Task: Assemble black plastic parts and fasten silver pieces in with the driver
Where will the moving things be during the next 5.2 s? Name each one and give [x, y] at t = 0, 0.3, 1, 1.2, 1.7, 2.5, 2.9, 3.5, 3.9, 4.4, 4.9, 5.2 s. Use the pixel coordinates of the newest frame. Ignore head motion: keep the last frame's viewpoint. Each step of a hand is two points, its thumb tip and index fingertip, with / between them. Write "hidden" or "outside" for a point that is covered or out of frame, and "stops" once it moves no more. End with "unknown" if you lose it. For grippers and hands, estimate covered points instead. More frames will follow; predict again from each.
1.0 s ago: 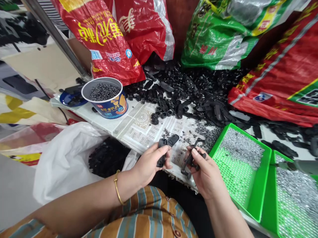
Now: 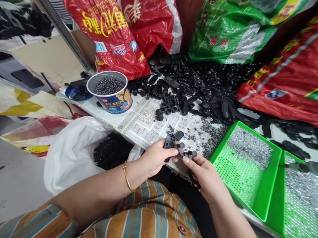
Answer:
black plastic body shell: [169, 144] [169, 147] [174, 148] [173, 148] [176, 147] [179, 146] [178, 145] [173, 141] [176, 141] [174, 142] [179, 146] [178, 146]
black plastic frame with round knobs: [188, 159] [191, 160] [189, 156] [189, 156] [185, 155] [184, 153] [183, 152] [182, 146] [184, 147] [182, 147] [183, 151] [182, 152]
left hand: [180, 150]/[178, 144] [171, 139]/[177, 140] [182, 147]/[185, 144] [183, 148]/[185, 144] [182, 147]/[184, 144] [183, 146]/[186, 143] [184, 156]/[186, 143] [181, 150]/[182, 137] [182, 151]/[183, 138] [183, 150]/[183, 137] [186, 156]/[187, 140] [185, 158]/[186, 139]
right hand: [184, 157]/[181, 158] [187, 153]/[188, 161] [185, 146]/[186, 153] [185, 146]/[186, 154] [183, 148]/[184, 150] [183, 150]/[186, 152] [185, 149]/[187, 149] [180, 157]/[183, 157] [179, 158]/[183, 154] [188, 149]/[186, 145] [184, 149]/[188, 152] [184, 150]/[185, 142]

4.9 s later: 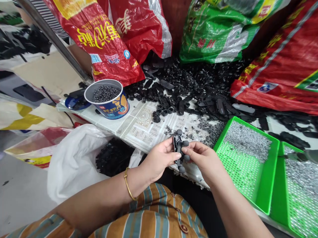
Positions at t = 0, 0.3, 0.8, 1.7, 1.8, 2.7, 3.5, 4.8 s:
black plastic body shell: [176, 145] [175, 146] [168, 143] [171, 141] [171, 142] [171, 138] [169, 136] [170, 142]
black plastic frame with round knobs: [181, 150] [180, 151] [172, 149] [175, 147] [175, 147] [176, 142] [174, 135] [178, 137]
flat black plastic cover plate: hidden hidden hidden [224, 105] [221, 105] [202, 130] [182, 149] [172, 141]
left hand: [183, 155]/[183, 139] [182, 156]/[182, 138] [174, 151]/[172, 136] [178, 148]/[172, 134] [178, 147]/[172, 134] [178, 143]/[171, 129] [178, 142]/[169, 126] [170, 138]/[169, 133]
right hand: [181, 148]/[186, 150] [181, 149]/[182, 141] [197, 129]/[193, 128] [219, 110]/[221, 110] [218, 108]/[223, 105] [200, 129]/[207, 118] [191, 154]/[194, 151] [180, 147]/[179, 149]

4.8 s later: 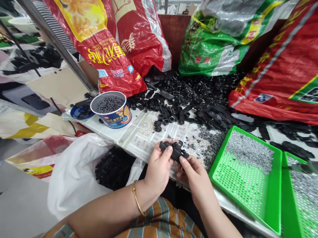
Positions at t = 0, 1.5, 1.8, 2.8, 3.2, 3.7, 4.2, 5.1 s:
black plastic body shell: [171, 152] [182, 165] [184, 166] [192, 175] [200, 186] [203, 180] [201, 173] [200, 172]
black plastic frame with round knobs: [179, 147] [185, 159] [186, 160] [193, 167] [201, 177] hidden hidden hidden
flat black plastic cover plate: [174, 151] [183, 163] [184, 164] [192, 172] [199, 184] [205, 178] [202, 170] [202, 170]
grey electric screwdriver: [310, 168] [310, 168] [310, 168] [310, 168] [310, 168] outside hidden outside
left hand: [172, 148]/[171, 143] [175, 166]/[175, 158] [180, 167]/[176, 164] [185, 176]/[183, 168] [195, 188]/[191, 189] [209, 176]/[204, 178] [207, 170]/[200, 171] [204, 169]/[202, 172]
right hand: [181, 157]/[181, 159] [190, 171]/[193, 165] [194, 173]/[196, 168] [199, 179]/[203, 177] [203, 192]/[205, 186] outside outside outside/[311, 164]

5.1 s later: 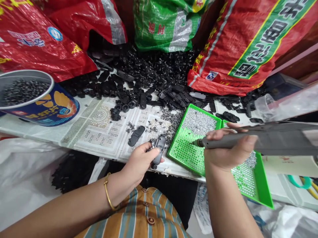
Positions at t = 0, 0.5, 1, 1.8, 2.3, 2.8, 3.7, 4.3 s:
grey electric screwdriver: [263, 140] [230, 151] [218, 149] [225, 129] hidden hidden hidden [248, 127]
left hand: [161, 149]/[160, 151] [161, 149]/[159, 152] [161, 149]/[160, 152] [163, 150]/[161, 152] [165, 150]/[164, 152] [166, 153]/[165, 154] [164, 150]/[163, 151] [163, 150]/[162, 144]
right hand: [255, 136]/[230, 126] [255, 148]/[212, 130] [227, 146]/[198, 135] [197, 133]/[192, 118] [291, 143]/[210, 117] [232, 156]/[207, 136] [252, 171]/[212, 144] [231, 125]/[216, 120]

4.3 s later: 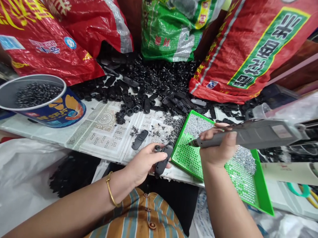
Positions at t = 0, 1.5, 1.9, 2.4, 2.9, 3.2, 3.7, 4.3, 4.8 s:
black plastic body shell: [162, 161] [159, 165] [158, 166] [161, 153] [184, 148] [173, 147] [165, 146] [165, 150] [161, 151]
flat black plastic cover plate: [164, 159] [160, 164] [159, 165] [162, 153] [184, 145] [174, 145] [166, 145] [166, 148] [161, 150]
grey electric screwdriver: [248, 135] [224, 147] [219, 153] [237, 147] [257, 144] [268, 143] [245, 133] [246, 149] [228, 146]
left hand: [167, 154]/[166, 149] [165, 156]/[162, 152] [165, 156]/[162, 152] [167, 146]/[164, 141] [177, 160]/[176, 157] [164, 152]/[164, 157] [159, 152]/[159, 156] [160, 152]/[158, 156] [160, 155]/[159, 159]
right hand: [232, 133]/[218, 127] [229, 148]/[201, 137] [210, 154]/[190, 151] [225, 143]/[224, 133] unknown

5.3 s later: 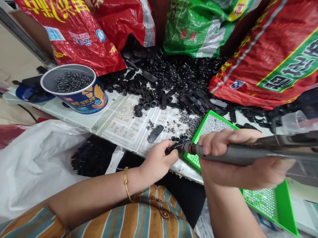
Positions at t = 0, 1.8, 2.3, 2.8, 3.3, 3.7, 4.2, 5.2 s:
black plastic body shell: [178, 147] [185, 156] [135, 130] [140, 129] [146, 137] [145, 141] [148, 141] [188, 159]
flat black plastic cover plate: [179, 146] [186, 154] [136, 128] [141, 128] [147, 136] [146, 139] [148, 139] [189, 156]
grey electric screwdriver: [258, 154] hidden hidden [245, 136] [245, 136] [245, 136] [245, 136] hidden
small black plastic ring piece: hidden hidden [146, 106] [146, 129] [152, 136] [151, 140] [153, 142] [192, 157]
left hand: [177, 151]/[176, 154] [174, 166]/[177, 160] [132, 124]/[139, 128] [139, 128]/[145, 124] [150, 135]/[156, 130] [152, 138]/[155, 138] [152, 136]/[156, 134] [192, 154]/[190, 155]
right hand: [292, 154]/[238, 143] [193, 143]/[188, 135] [149, 108]/[146, 107] [146, 134]/[149, 126] [153, 142]/[153, 129] [158, 144]/[149, 132] [153, 140]/[160, 138] outside/[317, 161]

